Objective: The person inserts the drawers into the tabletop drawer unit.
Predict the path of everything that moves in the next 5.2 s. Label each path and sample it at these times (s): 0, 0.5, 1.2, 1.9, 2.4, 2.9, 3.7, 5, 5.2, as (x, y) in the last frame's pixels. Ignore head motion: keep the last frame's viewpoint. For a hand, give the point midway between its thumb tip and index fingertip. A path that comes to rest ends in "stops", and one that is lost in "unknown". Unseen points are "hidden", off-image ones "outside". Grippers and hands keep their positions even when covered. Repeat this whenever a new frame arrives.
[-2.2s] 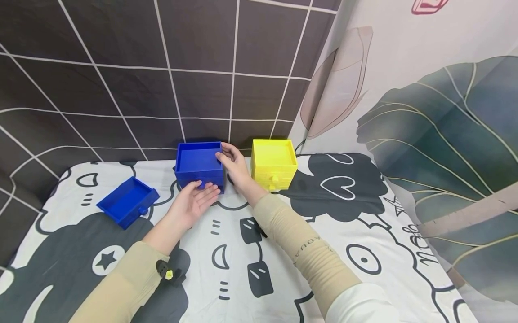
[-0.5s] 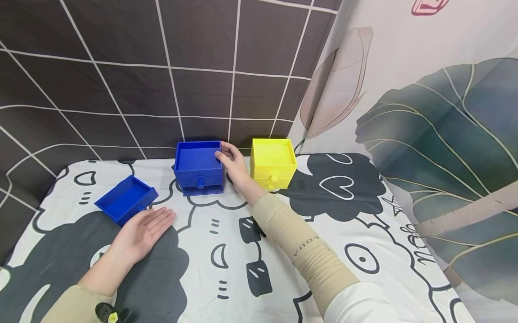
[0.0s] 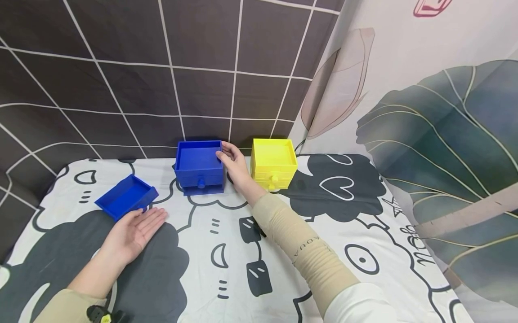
blue plastic drawer with knob: (126, 199) (126, 199) (125, 200) (128, 201) (139, 208) (152, 218) (186, 218) (204, 205) (204, 204)
left hand: (152, 208) (147, 203) (142, 202) (143, 210) (152, 220) (163, 234) (193, 236) (210, 222) (209, 220)

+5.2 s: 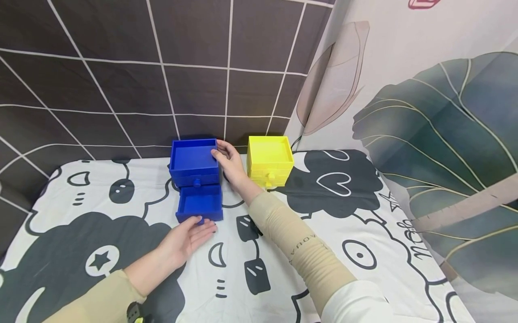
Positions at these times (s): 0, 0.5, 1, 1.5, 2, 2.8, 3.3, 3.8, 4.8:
blue plastic drawer with knob: (200, 204) (199, 203) (198, 202) (198, 202) (199, 201) (198, 201) (197, 197) (198, 195) (198, 192)
left hand: (206, 219) (206, 217) (206, 215) (206, 216) (207, 216) (206, 215) (205, 209) (207, 206) (205, 197)

